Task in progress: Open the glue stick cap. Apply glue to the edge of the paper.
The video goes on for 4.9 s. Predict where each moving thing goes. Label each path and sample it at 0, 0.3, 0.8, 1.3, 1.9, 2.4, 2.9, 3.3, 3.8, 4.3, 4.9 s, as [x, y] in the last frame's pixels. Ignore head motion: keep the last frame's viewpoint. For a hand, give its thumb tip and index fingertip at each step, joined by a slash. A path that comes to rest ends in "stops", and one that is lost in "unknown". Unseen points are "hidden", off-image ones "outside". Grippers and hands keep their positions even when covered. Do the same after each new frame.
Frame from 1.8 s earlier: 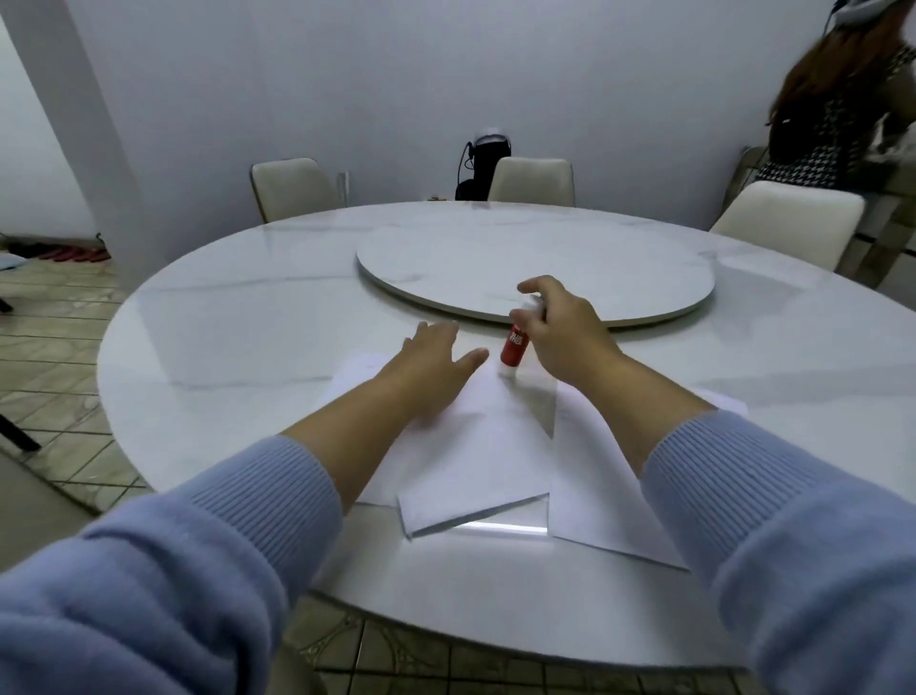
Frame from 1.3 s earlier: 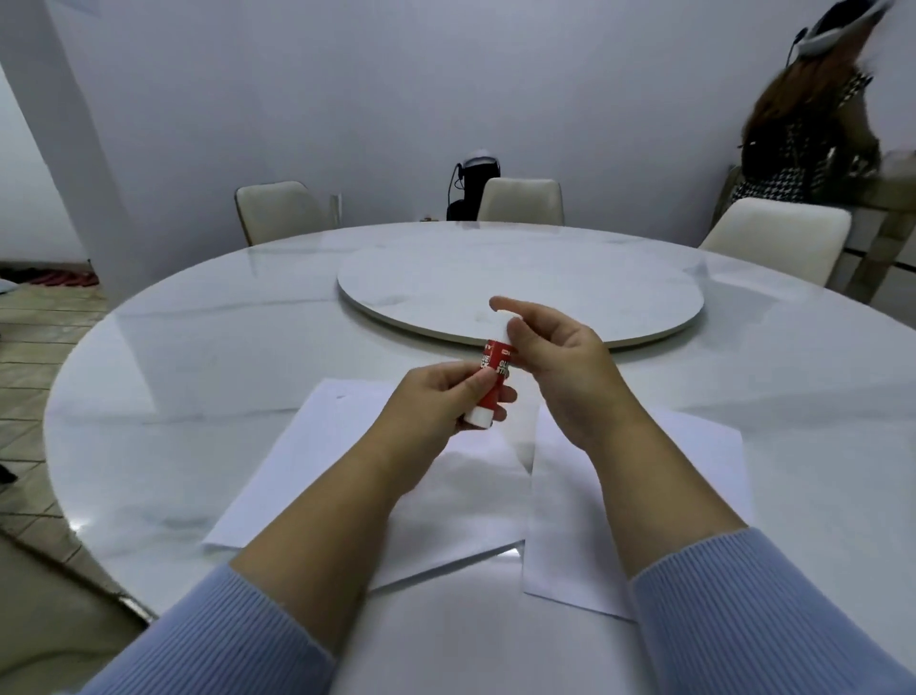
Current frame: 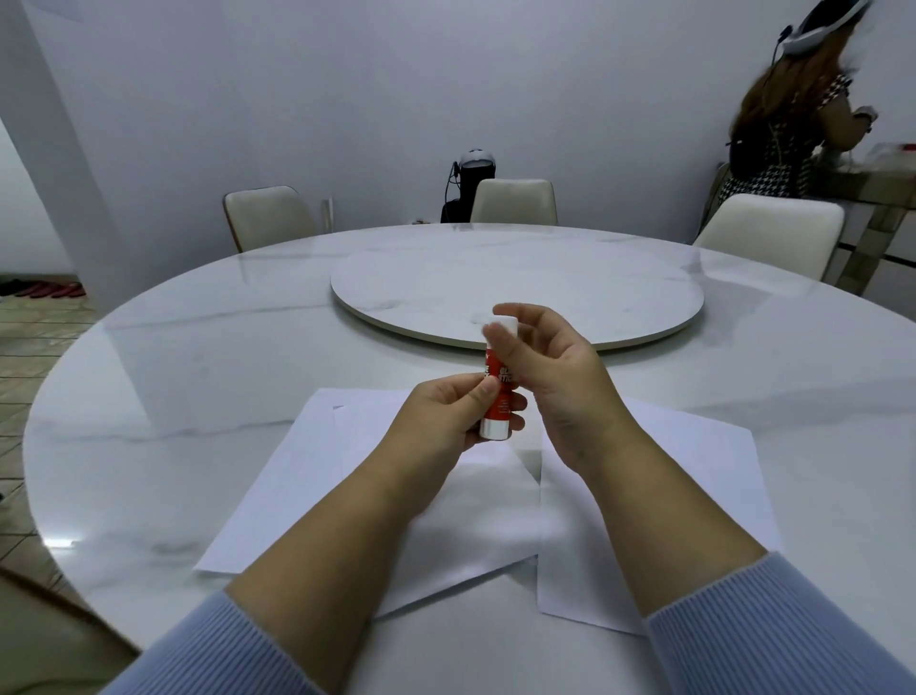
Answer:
red and white glue stick: [498, 381] [499, 377] [503, 385] [439, 357] [445, 351] [465, 355] [467, 348] [461, 346] [457, 347] [485, 351] [547, 366]
white glue stick cap: [502, 325] [501, 324] [604, 276] [526, 371] stops
white paper sheet: [455, 507] [455, 507] [455, 507] [455, 507] [455, 507] [455, 507] [455, 507] [455, 507] [455, 507] [455, 507] [404, 494]
left hand: [493, 376]/[521, 382] [490, 373]/[521, 378] [497, 379]/[522, 385] [440, 351]/[442, 343] [436, 341]/[451, 340] [457, 351]/[472, 336] [461, 347]/[470, 326] [457, 346]/[467, 323] [455, 350]/[467, 329] [478, 361]/[472, 335] [434, 481]/[445, 417]
right hand: [485, 331]/[489, 313] [504, 326]/[495, 304] [604, 259]/[605, 253] [528, 376]/[520, 363] [472, 371]/[473, 396] [497, 356]/[474, 417] [516, 341]/[484, 425] [503, 352]/[487, 437] [472, 381]/[486, 397] [521, 341]/[494, 368] [571, 348]/[564, 368]

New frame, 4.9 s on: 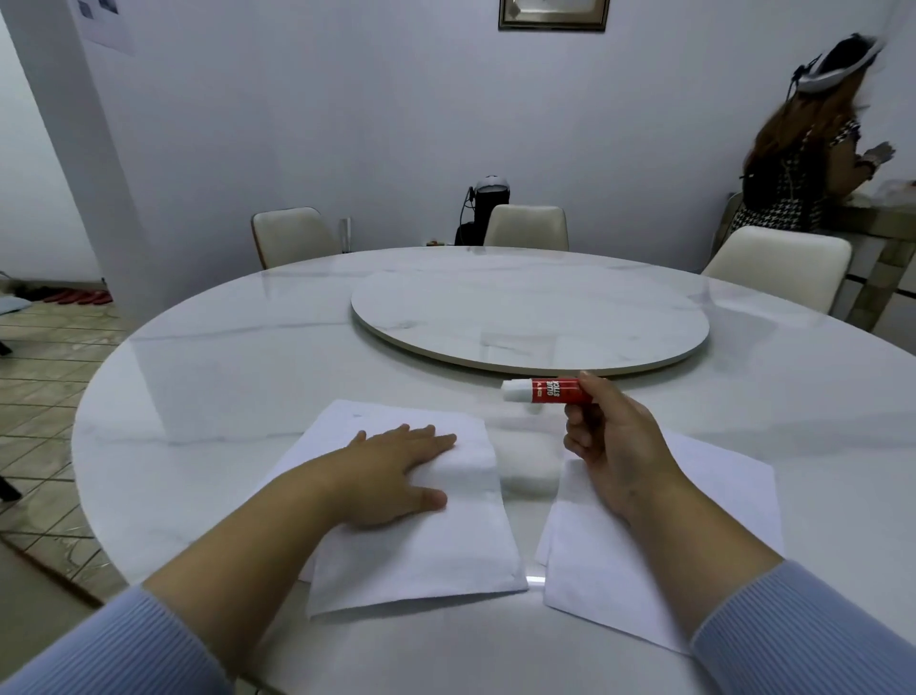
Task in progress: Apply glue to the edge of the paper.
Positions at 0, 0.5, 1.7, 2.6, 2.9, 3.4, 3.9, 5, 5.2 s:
red and white glue stick: [555, 390] [509, 411] [600, 393] [527, 463] [563, 433] [541, 400] [495, 405] [568, 414] [576, 402]
white paper sheet: [418, 504] [427, 523] [411, 522] [402, 508] [397, 507] [407, 531] [411, 527] [390, 536] [392, 517]
white paper sheet: [326, 437] [326, 437] [326, 437] [326, 437] [326, 437] [326, 437] [326, 437] [326, 437] [450, 594]
left hand: [447, 494]/[458, 434] [470, 469]/[475, 424] [465, 519]/[468, 454] [476, 506]/[468, 440] [456, 515]/[476, 452] [444, 476]/[428, 421] [452, 485]/[452, 427] [452, 480]/[458, 427] [429, 523]/[463, 466]
right hand: [579, 374]/[571, 392] [507, 398]/[506, 410] [622, 367]/[614, 394] [527, 445]/[525, 455] [579, 398]/[561, 423] [555, 388]/[543, 388] [494, 402]/[488, 403] [599, 391]/[570, 407] [604, 387]/[588, 406]

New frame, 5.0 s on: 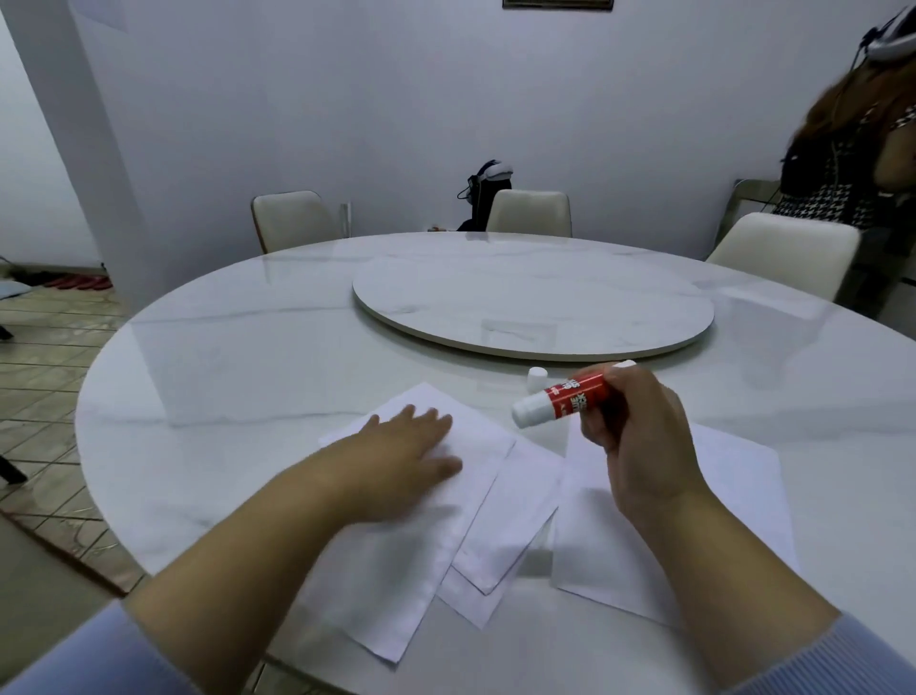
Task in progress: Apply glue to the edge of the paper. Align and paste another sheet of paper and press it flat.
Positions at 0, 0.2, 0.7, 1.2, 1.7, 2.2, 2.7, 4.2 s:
red and white glue stick: [574, 396] [582, 384] [511, 412] [540, 434] [584, 328] [568, 353] stops
white paper sheet: [394, 516] [396, 498] [382, 488] [386, 486] [394, 482] stops
white paper sheet: [508, 509] [453, 573] [477, 584] stops
white paper sheet: [673, 519] [673, 519] [673, 519] [673, 519] [673, 519] [673, 519] [720, 491] [411, 493]
left hand: [456, 461]/[462, 410] [432, 504]/[467, 448] [477, 485]/[474, 427] [463, 473]/[474, 424] [474, 469]/[488, 419] [474, 468]/[488, 418] [512, 474]/[520, 421] [352, 492]/[344, 474]
right hand: [605, 373]/[576, 388] [611, 369]/[593, 388] [512, 408]/[504, 406] [552, 418]/[536, 432] [565, 352]/[577, 332] [624, 451]/[637, 400] [706, 468]/[713, 425] [510, 497]/[515, 466]

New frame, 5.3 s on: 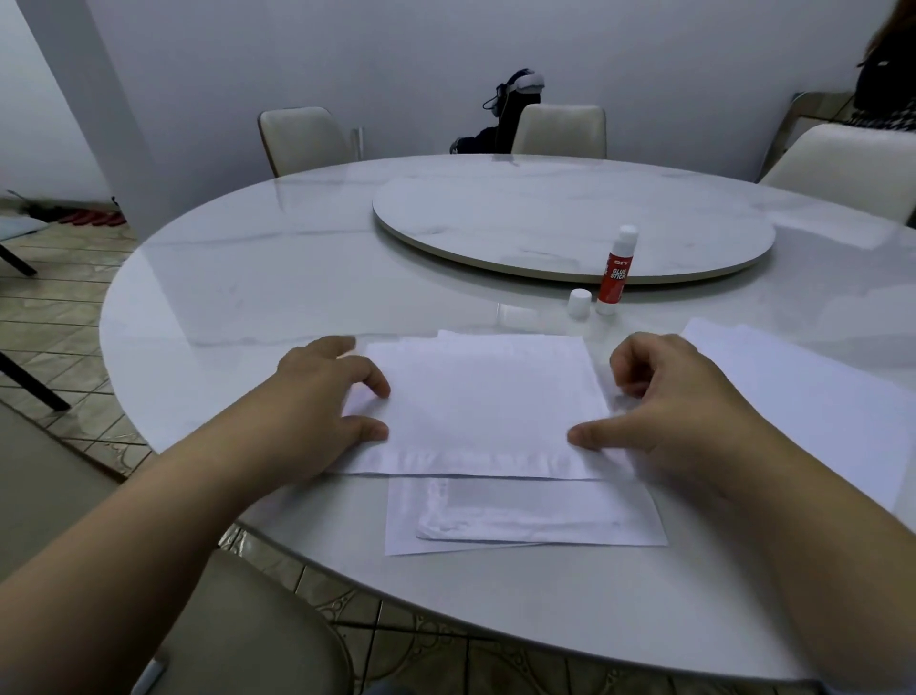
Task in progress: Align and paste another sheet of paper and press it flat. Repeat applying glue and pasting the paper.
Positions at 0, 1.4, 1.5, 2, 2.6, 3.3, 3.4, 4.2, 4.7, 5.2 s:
red and white glue stick: [617, 272] [617, 272] [617, 272] hidden hidden [618, 271] [625, 258] [592, 311] [612, 373] [713, 371]
white paper sheet: [532, 504] [532, 504] [532, 504] [532, 504] [532, 504] [532, 504] [532, 504] [497, 428] [498, 424] [492, 429]
white paper sheet: [484, 407] [487, 409] [487, 408] [537, 334] [722, 233] [708, 262] stops
left hand: [388, 426]/[395, 389] [456, 390]/[396, 333] [456, 389]/[387, 329] [327, 302]/[317, 294] [477, 404]/[478, 341] [462, 390]/[466, 335] [458, 390]/[461, 334] [544, 375]/[537, 330] [539, 374]/[537, 331] [563, 402]/[540, 339]
right hand: [569, 439]/[608, 388] [510, 382]/[556, 337] [506, 383]/[555, 329] [610, 314]/[588, 293] [728, 275]/[720, 255] [599, 277]/[615, 272] [612, 258]/[626, 264] [583, 308]/[583, 317] [605, 379]/[603, 385] [710, 357]/[693, 363]

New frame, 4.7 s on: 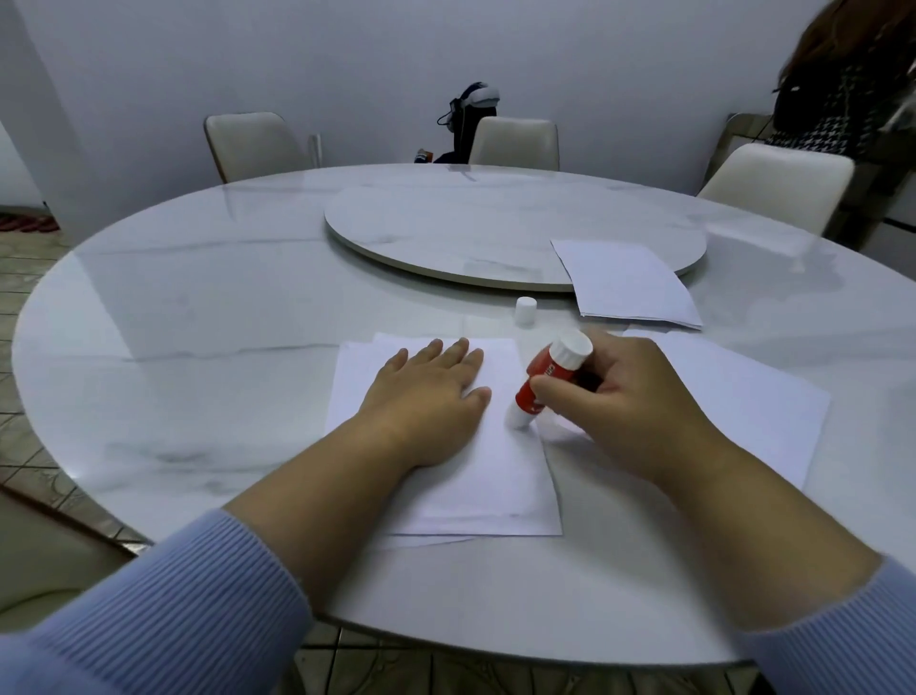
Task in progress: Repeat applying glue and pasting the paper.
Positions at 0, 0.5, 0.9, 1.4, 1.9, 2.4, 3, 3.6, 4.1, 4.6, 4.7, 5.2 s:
red and white glue stick: [545, 380] [637, 374] [678, 344] [626, 316] [554, 355] [621, 359] [572, 310] [508, 341] [551, 449] [634, 338] [625, 329] [508, 325]
white paper sheet: [444, 433] [437, 438] [408, 468] [419, 435] [409, 435] [404, 435] [426, 447] [429, 453] [423, 449] [390, 433] stops
white paper sheet: [408, 542] [408, 542] [408, 542] [385, 526] [424, 348] [351, 367] [328, 391] [328, 391] [328, 391] [464, 505] [451, 517] [469, 533]
left hand: [484, 381]/[483, 339] [506, 409]/[486, 347] [473, 439]/[518, 391] [497, 401]/[496, 348] [492, 416]/[491, 360] [491, 429]/[515, 378] [479, 380]/[469, 330] [457, 382]/[466, 341] [474, 388]/[466, 343] [473, 425]/[471, 367] [473, 438]/[493, 380] [481, 428]/[480, 360]
right hand: [539, 386]/[539, 391] [632, 362]/[615, 368] [676, 334]/[645, 337] [606, 319]/[590, 324] [542, 359]/[535, 372] [613, 354]/[593, 361] [558, 313]/[553, 315] [503, 344]/[512, 353] [548, 442]/[535, 436] [622, 332]/[610, 348] [611, 326]/[598, 339] [500, 331]/[497, 338]

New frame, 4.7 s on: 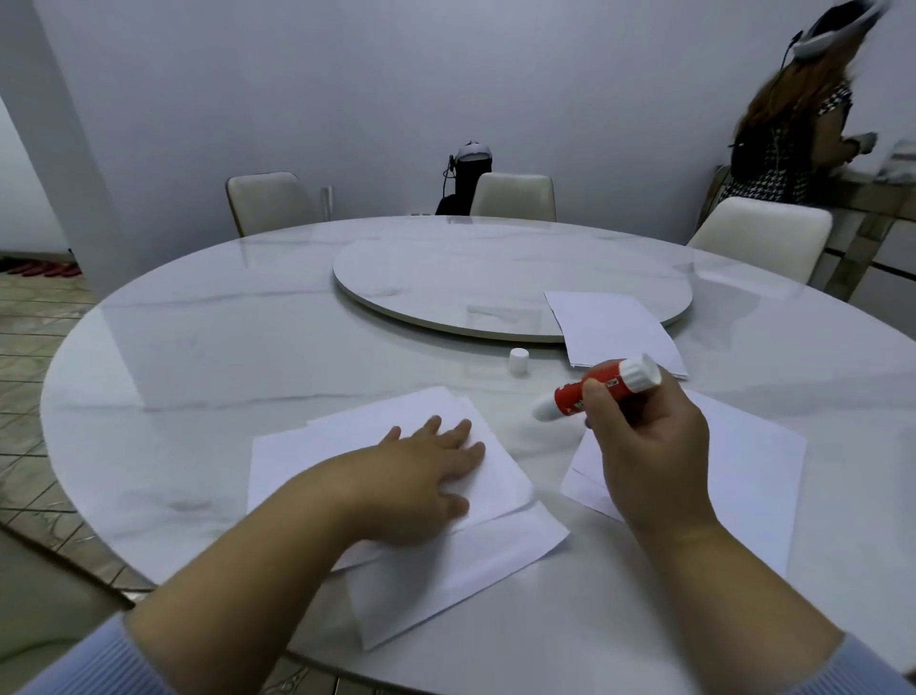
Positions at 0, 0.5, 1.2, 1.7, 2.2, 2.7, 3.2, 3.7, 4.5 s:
red and white glue stick: [597, 390] [498, 380] [581, 411] [570, 316] [549, 342] stops
white paper sheet: [444, 566] [458, 582] stops
white paper sheet: [708, 470] [708, 470] [708, 470] [708, 470] [708, 470] [727, 485] [757, 382] [447, 397] [404, 475]
left hand: [467, 487]/[486, 430] [474, 477]/[474, 411] [472, 479]/[474, 413] [480, 491]/[481, 419] [482, 493]/[482, 420] [496, 489]/[503, 419] [449, 378]/[448, 334] [383, 409]/[335, 293] [328, 484]/[329, 458]
right hand: [589, 384]/[578, 396] [492, 384]/[490, 391] [576, 437]/[568, 417] [556, 327]/[569, 314] [548, 332]/[580, 309] [749, 477]/[756, 432] [794, 399]/[758, 368] [560, 377]/[588, 290] [497, 444]/[496, 439]

